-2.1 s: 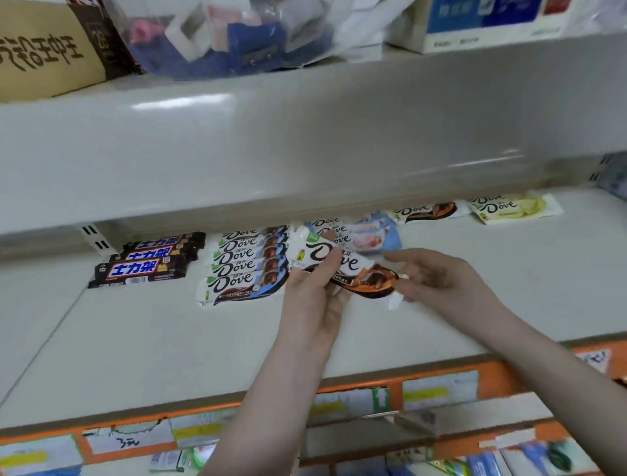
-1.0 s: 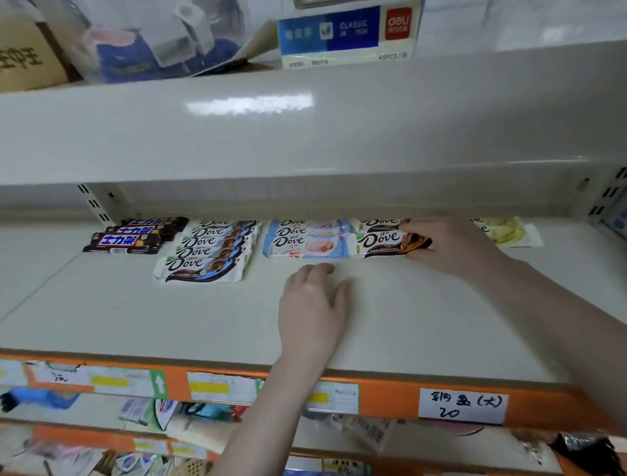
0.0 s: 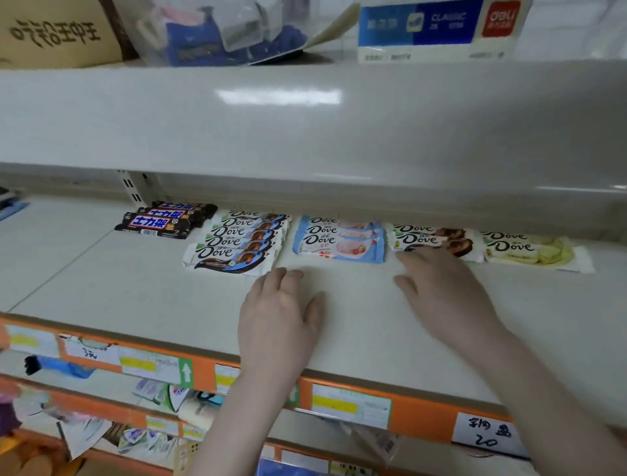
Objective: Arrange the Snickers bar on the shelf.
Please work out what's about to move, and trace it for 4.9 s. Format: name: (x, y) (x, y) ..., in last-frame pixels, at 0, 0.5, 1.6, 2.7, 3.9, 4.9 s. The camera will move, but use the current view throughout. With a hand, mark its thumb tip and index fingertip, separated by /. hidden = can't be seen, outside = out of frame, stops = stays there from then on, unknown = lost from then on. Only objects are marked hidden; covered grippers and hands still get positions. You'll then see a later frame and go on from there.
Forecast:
left hand: (316, 301)/(298, 288) outside outside outside outside outside
right hand: (397, 273)/(399, 257) (72, 306)/(103, 273) outside outside outside outside

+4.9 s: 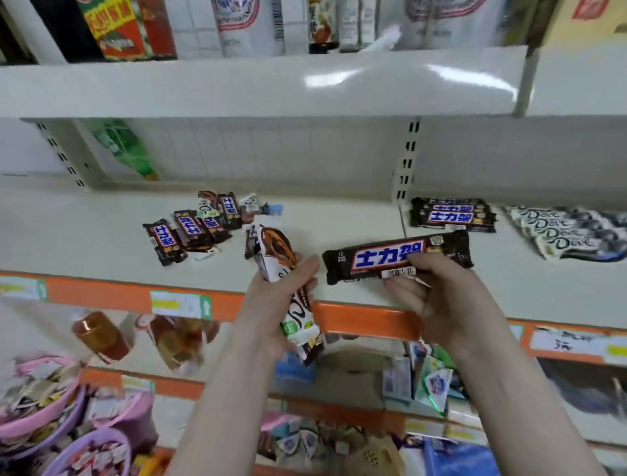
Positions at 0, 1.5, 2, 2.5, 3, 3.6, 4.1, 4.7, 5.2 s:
brown Snickers bar: (397, 256) (454, 231) (456, 231) (454, 232) (453, 234) (462, 231) stops
white and brown Dove bar: (287, 290) (402, 231) (416, 222) (415, 222) (416, 223) (424, 239) (464, 273) (625, 269) outside
brown Snickers bar: (292, 306) (410, 246) (418, 238) (417, 239) (420, 239) (437, 259) (461, 283) (582, 279) outside
left hand: (321, 264)/(309, 257) (421, 229)/(419, 218) (437, 222)/(437, 213) (435, 222)/(437, 215) (436, 221)/(439, 213) (443, 207)/(453, 224) (505, 252)/(505, 255) outside/(612, 244) outside
right hand: (402, 259)/(401, 257) (485, 241)/(485, 220) (481, 239)/(483, 222) (484, 237)/(483, 220) (483, 237)/(476, 218) (513, 228)/(503, 216) (509, 222)/(502, 214) outside outside

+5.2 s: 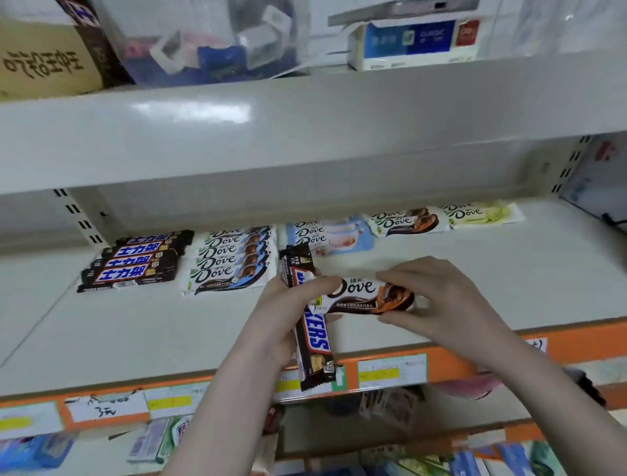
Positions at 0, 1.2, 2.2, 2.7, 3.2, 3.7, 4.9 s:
white and brown Dove bar: (362, 294) (424, 240) (405, 236) (412, 234) (412, 234) hidden hidden
brown Snickers bar: (309, 316) (389, 293) (378, 292) (331, 289) (102, 323) (45, 323) (147, 283)
left hand: (344, 285)/(335, 274) (399, 250)/(410, 255) (385, 247)/(397, 251) (324, 242)/(340, 243) (22, 294)/(56, 293) outside (93, 298)/(96, 275)
right hand: (380, 316)/(373, 278) (453, 251)/(443, 230) (427, 243)/(419, 222) (401, 262)/(386, 247) (117, 374)/(116, 324) (55, 324)/(47, 312) (148, 292)/(149, 266)

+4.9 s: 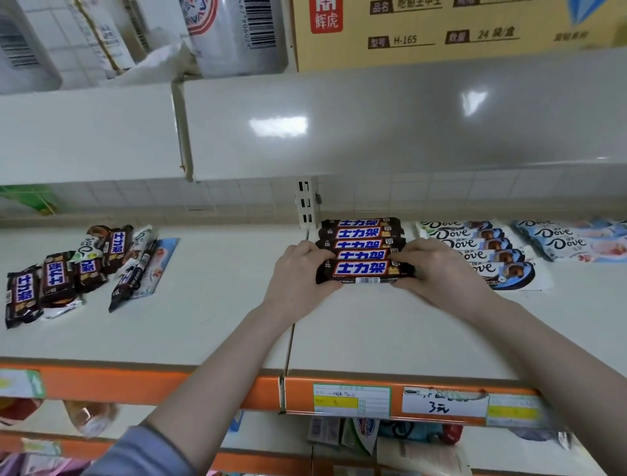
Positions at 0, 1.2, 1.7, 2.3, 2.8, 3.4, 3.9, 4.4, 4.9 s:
brown Snickers bar: (131, 277) (131, 277) (124, 282) (117, 270) (127, 277) (215, 280) (368, 278) (341, 288) (361, 289)
brown Snickers bar: (24, 295) (24, 295) (18, 277) (25, 291) (18, 313) (143, 302) (281, 301) (268, 294) (287, 283)
brown Snickers bar: (58, 279) (58, 279) (54, 271) (32, 285) (2, 307) (133, 297) (274, 296) (260, 289) (291, 277)
left hand: (344, 279)/(335, 256) (72, 308)/(40, 300) (85, 269)/(24, 268) (44, 298)/(38, 283) (34, 297)/(35, 284) (165, 291)/(164, 271) (314, 294)/(306, 277) (297, 286)/(286, 270) (319, 284)/(311, 265)
right hand: (395, 280)/(390, 253) (131, 290)/(155, 268) (102, 282)/(150, 265) (124, 281)/(140, 259) (145, 283)/(151, 270) (229, 305)/(238, 280) (350, 291)/(347, 276) (387, 281)/(393, 257) (398, 306)/(391, 273)

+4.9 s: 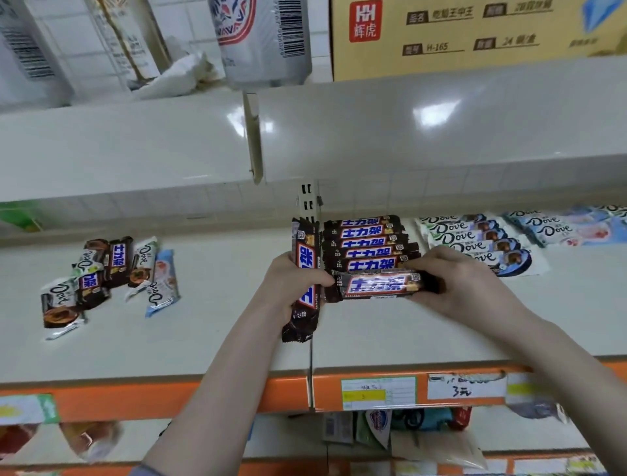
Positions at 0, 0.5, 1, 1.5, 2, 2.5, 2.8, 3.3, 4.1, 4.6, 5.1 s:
brown Snickers bar: (302, 285) (305, 280) (296, 282) (323, 297) (349, 290) (362, 286) (355, 281) (388, 300) (379, 289) stops
brown Snickers bar: (306, 278) (309, 275) (292, 278) (305, 295) (289, 297) (310, 291) (316, 273) (300, 293) (310, 303) (298, 299) (324, 282)
left hand: (334, 283)/(324, 265) (333, 278)/(321, 263) (321, 284)/(313, 268) (334, 307)/(348, 291) (323, 312)/(328, 294) (348, 287)/(348, 280) (353, 264)/(347, 252) (338, 281)/(334, 273) (345, 294)/(333, 288) (318, 262)/(314, 276) (324, 247)/(333, 249)
right hand: (412, 299)/(402, 268) (409, 292)/(400, 263) (408, 269)/(407, 247) (345, 253)/(338, 247) (389, 263)/(389, 255) (386, 266)/(389, 232) (369, 257)/(372, 235) (410, 298)/(392, 284) (409, 292)/(404, 270) (413, 294)/(403, 273) (407, 284)/(402, 263)

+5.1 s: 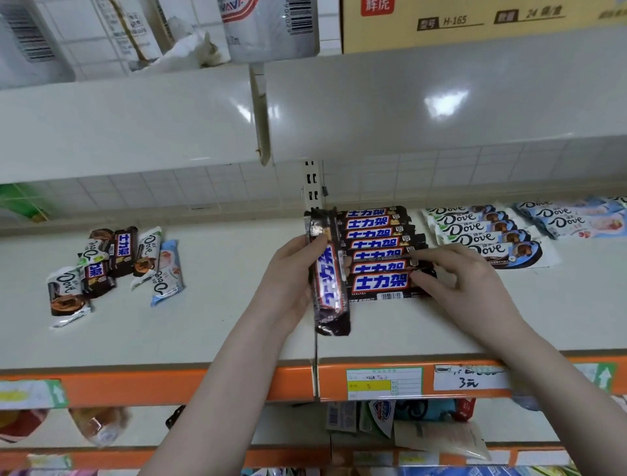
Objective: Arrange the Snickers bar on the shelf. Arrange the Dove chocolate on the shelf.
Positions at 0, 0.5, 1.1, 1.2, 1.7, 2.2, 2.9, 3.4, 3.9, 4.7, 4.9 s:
brown Snickers bar: (328, 273) (345, 270) (380, 290) (382, 299) (384, 299) (376, 296) (418, 291) (418, 291) hidden hidden hidden
white and brown Dove bar: (68, 295) (68, 295) (68, 295) (68, 295) (68, 295) (68, 295) (68, 295) (70, 294) (86, 307) (5, 339) outside
brown Snickers bar: (97, 275) (97, 275) (97, 275) (97, 275) (97, 275) (97, 275) (97, 275) (97, 275) (98, 277) (46, 288) (66, 285)
white and brown Dove bar: (97, 246) (97, 246) (97, 246) (97, 246) (97, 246) (97, 246) (97, 246) (97, 246) (97, 246) (78, 263) (84, 266)
left hand: (330, 237)/(338, 239) (351, 238)/(352, 233) (365, 299)/(363, 278) (358, 304)/(358, 284) (360, 298)/(353, 275) (355, 297)/(350, 275) (193, 312)/(168, 289) (74, 272)/(42, 289) (109, 279)/(56, 268) (44, 306)/(38, 267) (66, 301)/(40, 290)
right hand: (413, 275)/(409, 254) (379, 274)/(369, 264) (428, 272)/(440, 272) (431, 290)/(442, 290) (432, 290)/(442, 291) (434, 286)/(443, 278) (269, 305)/(286, 289) (138, 268)/(161, 259) (162, 282)/(170, 278) (147, 264)/(168, 262) (143, 260)/(163, 265)

